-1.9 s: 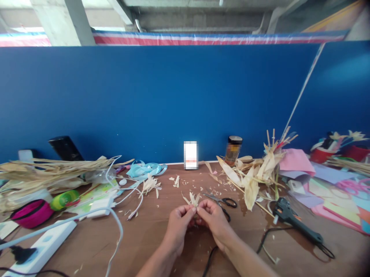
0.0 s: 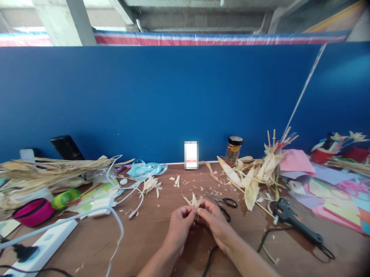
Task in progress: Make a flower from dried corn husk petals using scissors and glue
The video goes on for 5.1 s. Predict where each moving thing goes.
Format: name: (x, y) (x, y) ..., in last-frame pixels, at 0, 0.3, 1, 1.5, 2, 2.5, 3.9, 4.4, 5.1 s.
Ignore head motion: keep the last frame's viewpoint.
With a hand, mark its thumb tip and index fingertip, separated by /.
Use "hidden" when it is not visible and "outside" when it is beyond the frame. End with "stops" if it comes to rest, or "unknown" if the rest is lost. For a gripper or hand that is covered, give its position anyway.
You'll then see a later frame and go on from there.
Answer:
small corn husk flower: (195, 202) (195, 202) (194, 202) (195, 202) (195, 202) (189, 200) stops
left hand: (199, 208)/(200, 213) (199, 208)/(200, 213) (200, 209)/(201, 213) (199, 209)/(200, 214) (200, 210)/(200, 214) (189, 202)/(190, 203) (188, 201)/(187, 201) (192, 204)/(191, 205) (193, 205)/(193, 206)
right hand: (196, 208)/(196, 208) (196, 209)/(196, 209) (197, 208)/(197, 211) (196, 211)/(196, 210) (197, 210)/(196, 210) (206, 198)/(204, 196) (196, 207)/(195, 204) (196, 208)/(196, 210) (196, 209)/(195, 210)

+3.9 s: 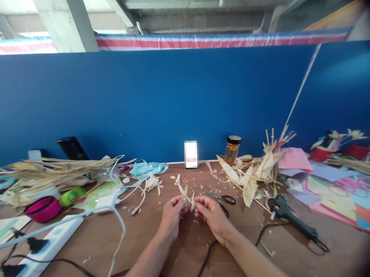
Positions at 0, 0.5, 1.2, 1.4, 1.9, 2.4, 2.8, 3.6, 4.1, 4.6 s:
left hand: (187, 198)/(187, 198) (191, 201)/(191, 202) (192, 201)/(192, 203) (192, 202)/(193, 202) (192, 202)/(192, 202) (192, 202)/(193, 203) (190, 200)/(191, 202) (194, 204)/(194, 206) (196, 205)/(197, 207) (196, 204)/(197, 207)
right hand: (195, 204)/(194, 201) (195, 204)/(195, 206) (195, 205)/(194, 206) (195, 206)/(194, 207) (194, 207)/(194, 209) (193, 207)/(194, 211) (195, 206)/(194, 204) (194, 205)/(195, 210) stops

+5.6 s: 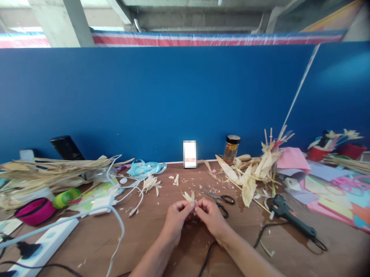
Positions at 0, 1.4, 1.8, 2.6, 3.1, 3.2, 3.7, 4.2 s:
small corn husk flower: (190, 199) (182, 196) (181, 195) (188, 197) (189, 198) stops
left hand: (194, 204)/(195, 207) (181, 195)/(181, 197) (181, 195)/(181, 198) (191, 201)/(191, 202) (194, 203)/(194, 204) (195, 204)/(194, 205) stops
right hand: (194, 207)/(195, 212) (203, 194)/(200, 194) (194, 203)/(194, 203) stops

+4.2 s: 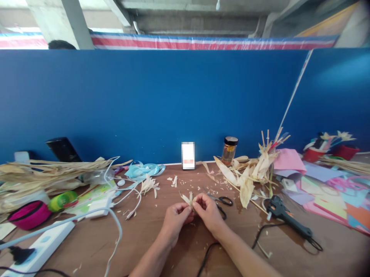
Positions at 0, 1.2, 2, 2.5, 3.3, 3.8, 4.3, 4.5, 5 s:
right hand: (193, 203)/(195, 205) (192, 203)/(193, 204) (193, 201)/(195, 203) (192, 204)/(195, 203) (194, 206)/(196, 198) (195, 204)/(199, 196) (195, 204)/(200, 196) (194, 204)/(199, 197) (193, 203)/(196, 194)

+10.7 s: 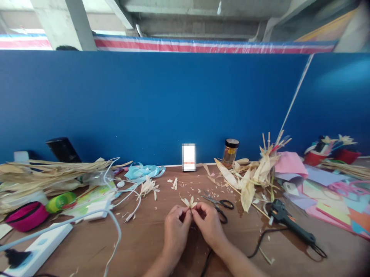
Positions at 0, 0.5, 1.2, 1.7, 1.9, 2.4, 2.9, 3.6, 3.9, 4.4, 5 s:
dark hot glue gun: (285, 218) (285, 218) (285, 218) (285, 218) (285, 218) (285, 218) (285, 218) (285, 218) (285, 218) (288, 218) (277, 201)
left hand: (191, 210)/(194, 215) (191, 208)/(194, 211) (191, 209)/(195, 214) (193, 209)/(196, 212) (192, 210)/(196, 215) (193, 210)/(197, 214) (191, 207)/(193, 210) (191, 208)/(189, 207) stops
right hand: (193, 209)/(191, 212) (194, 207)/(193, 211) (193, 206)/(194, 210) (193, 205)/(195, 210) (193, 204)/(196, 211) (194, 204)/(196, 210) (197, 199)/(196, 198) (289, 235)/(280, 230) (308, 228)/(303, 227) (298, 233)/(294, 222) (284, 216)/(278, 203)

